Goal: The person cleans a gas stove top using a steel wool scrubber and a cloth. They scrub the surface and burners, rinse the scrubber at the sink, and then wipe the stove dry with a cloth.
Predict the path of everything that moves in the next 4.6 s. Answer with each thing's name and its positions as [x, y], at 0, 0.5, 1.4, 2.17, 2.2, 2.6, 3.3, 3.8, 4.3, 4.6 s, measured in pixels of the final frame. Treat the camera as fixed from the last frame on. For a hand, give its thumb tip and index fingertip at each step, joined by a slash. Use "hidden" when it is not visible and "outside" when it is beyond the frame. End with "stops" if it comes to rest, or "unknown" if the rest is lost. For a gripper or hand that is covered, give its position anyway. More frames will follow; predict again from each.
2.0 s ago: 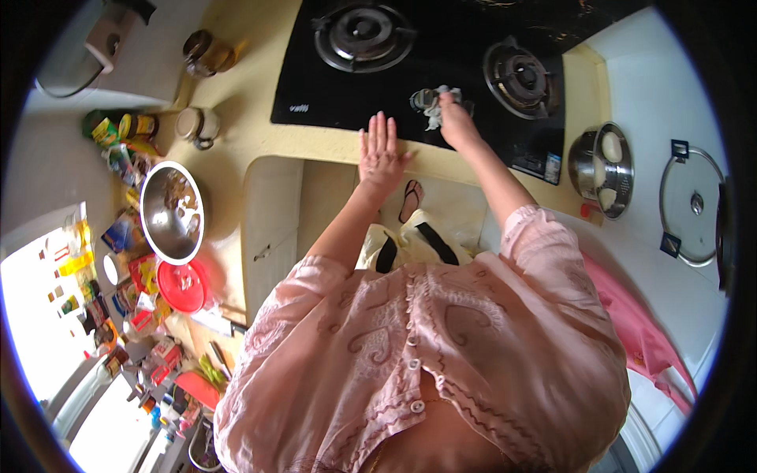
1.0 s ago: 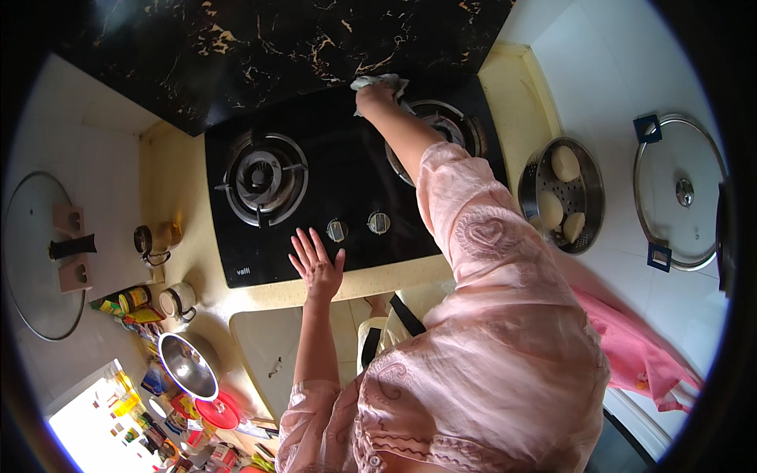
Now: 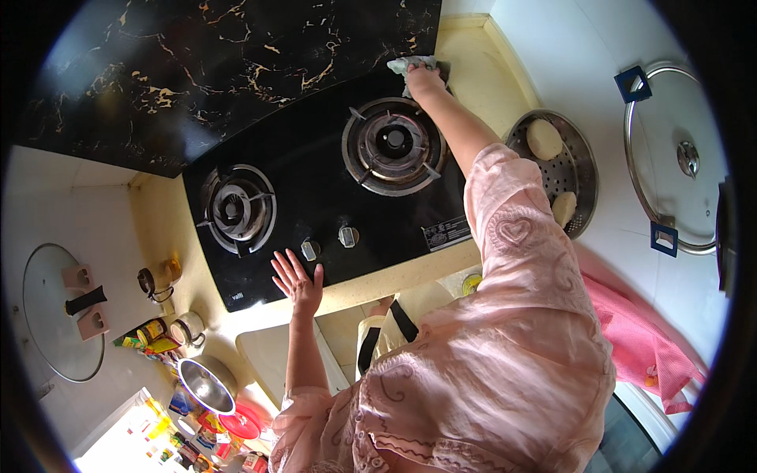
grey cleaning cloth: [413, 67] [441, 101] [307, 113] [347, 179] [350, 183] [331, 126] [311, 202] [311, 198] [310, 192] [304, 194]
right hand: [412, 71]/[414, 66] [448, 107]/[448, 108] [301, 124]/[306, 116] [357, 184]/[354, 177] [360, 186]/[357, 179] [332, 137]/[334, 136] [325, 217]/[319, 214] [318, 212]/[313, 204] [315, 185]/[310, 179] [313, 182]/[300, 172]

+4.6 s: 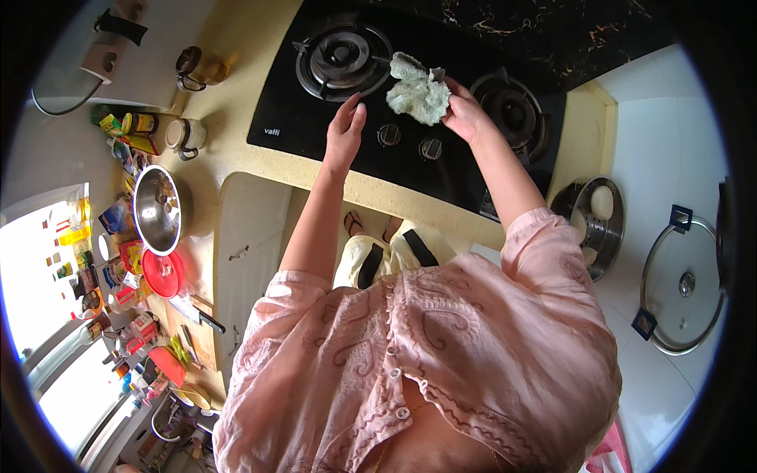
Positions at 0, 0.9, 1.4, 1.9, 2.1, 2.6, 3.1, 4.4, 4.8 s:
grey cleaning cloth: [418, 91] [436, 99] [395, 109] [418, 81] [414, 81] [364, 112] [426, 117] [415, 165] [353, 145]
left hand: [362, 108]/[356, 95] [424, 105]/[436, 99] [370, 116]/[396, 119] [396, 89]/[420, 84] [395, 88]/[418, 82] [350, 113]/[372, 113] [408, 115]/[426, 121] [400, 177]/[420, 174] [346, 163]/[360, 154]
right hand: [436, 89]/[429, 74] [459, 170]/[457, 149] [456, 182]/[462, 156] [456, 181]/[464, 152] [450, 180]/[461, 151] [449, 180]/[461, 151] [450, 192]/[453, 168] [471, 205]/[474, 182] [473, 203]/[476, 179]

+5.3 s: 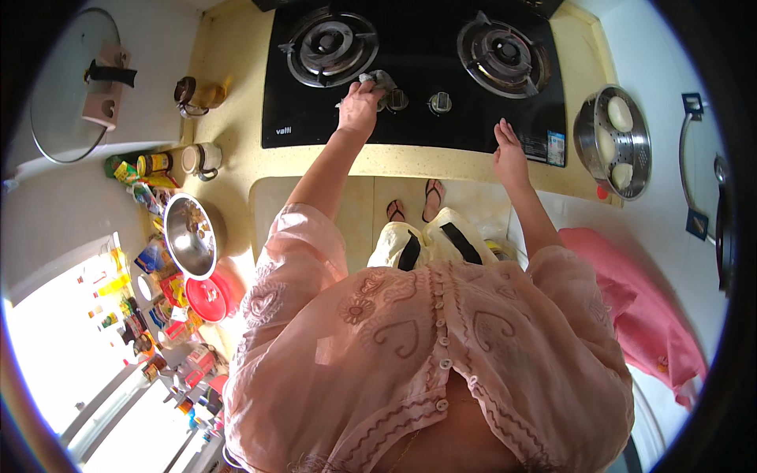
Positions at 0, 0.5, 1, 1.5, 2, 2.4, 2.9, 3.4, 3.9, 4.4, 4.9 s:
grey cleaning cloth: [377, 86] [342, 83] [317, 104] [335, 113] [321, 114] [274, 86] [340, 106] [304, 113] [425, 103] [494, 109] [521, 133]
left hand: [369, 103]/[383, 94] [330, 96]/[346, 85] [301, 119]/[314, 105] [325, 125]/[330, 108] [321, 128]/[326, 111] [274, 98]/[275, 83] [331, 119]/[344, 103] [304, 130]/[304, 111] [416, 121]/[418, 99] [480, 118]/[482, 103] [510, 156]/[520, 135]
right hand: [500, 152]/[497, 127] [502, 151]/[498, 126] [502, 150]/[499, 125] [500, 151]/[500, 125] [496, 150]/[502, 124] [497, 152]/[504, 125] [494, 151]/[504, 123] [492, 148]/[500, 124] [457, 130]/[460, 112] [497, 145]/[503, 127] [524, 136]/[534, 130]

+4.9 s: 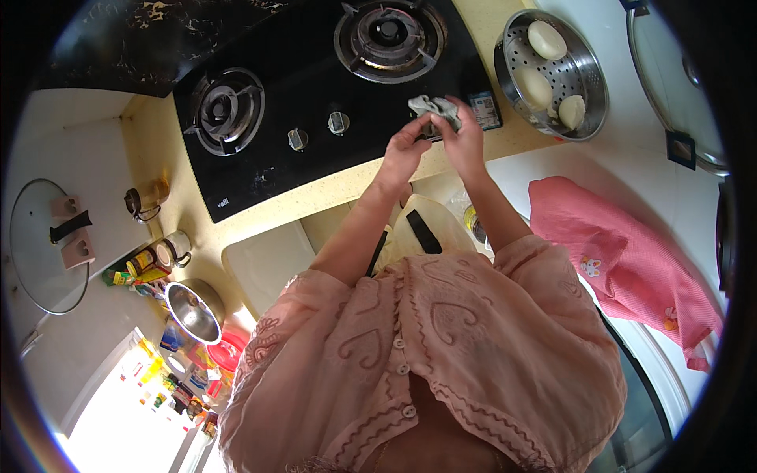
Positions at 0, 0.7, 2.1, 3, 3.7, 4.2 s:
grey cleaning cloth: [434, 112] [363, 114] [334, 155] [341, 107] [319, 97] [326, 146]
left hand: [429, 143]/[433, 115] [271, 197]/[271, 184] [263, 187]/[255, 181] [273, 194]/[253, 189] [271, 192]/[252, 188] [272, 184]/[254, 181]
right hand: [438, 114]/[448, 101] [373, 114]/[367, 109] [338, 162]/[325, 154] [336, 102]/[336, 103] [314, 92]/[318, 90] [329, 149]/[323, 152]

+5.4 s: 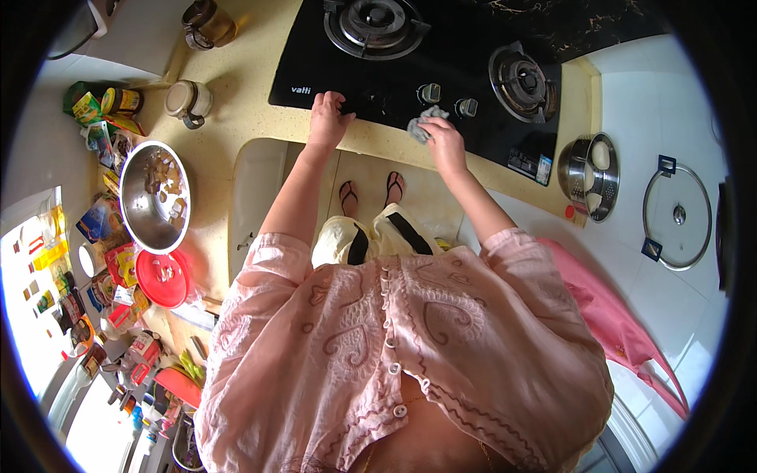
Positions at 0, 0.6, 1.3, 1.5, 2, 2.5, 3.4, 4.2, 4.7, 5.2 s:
grey cleaning cloth: [426, 123] [415, 115] [397, 112] [386, 103] [392, 98] [369, 108] [357, 98] [429, 60] [426, 76] [448, 34]
right hand: [432, 138]/[420, 126] [421, 128]/[410, 115] [401, 128]/[390, 115] [392, 116]/[380, 105] [401, 109]/[392, 99] [377, 117]/[377, 108] [362, 106]/[368, 95] [433, 68]/[440, 60] [433, 82]/[431, 76] [454, 34]/[456, 34]

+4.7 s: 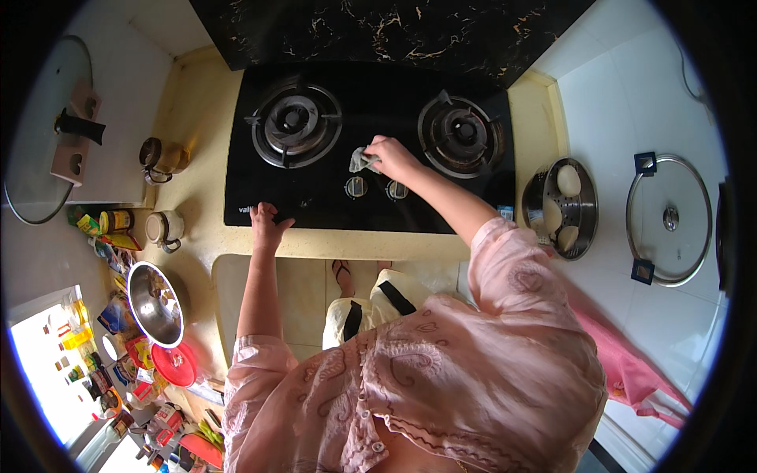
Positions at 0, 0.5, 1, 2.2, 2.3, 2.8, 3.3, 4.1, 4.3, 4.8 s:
grey cleaning cloth: [363, 160] [380, 104] [309, 71] [310, 72] [334, 74] [383, 142] [494, 104] [371, 131] [413, 115] [381, 125]
left hand: [291, 224]/[273, 212] [288, 230]/[268, 220] [290, 236]/[268, 225] [294, 236]/[272, 226] [293, 236]/[271, 226] [284, 231]/[264, 221] [279, 235]/[258, 225] [286, 227]/[263, 217] [289, 224]/[267, 214] [297, 220]/[275, 211]
right hand: [371, 164]/[368, 158] [385, 103]/[389, 101] [313, 67]/[306, 66] [316, 74]/[314, 73] [341, 72]/[339, 72] [390, 148]/[388, 144] [505, 98]/[503, 100] [384, 129]/[383, 125] [422, 120]/[422, 119] [386, 130]/[390, 135]

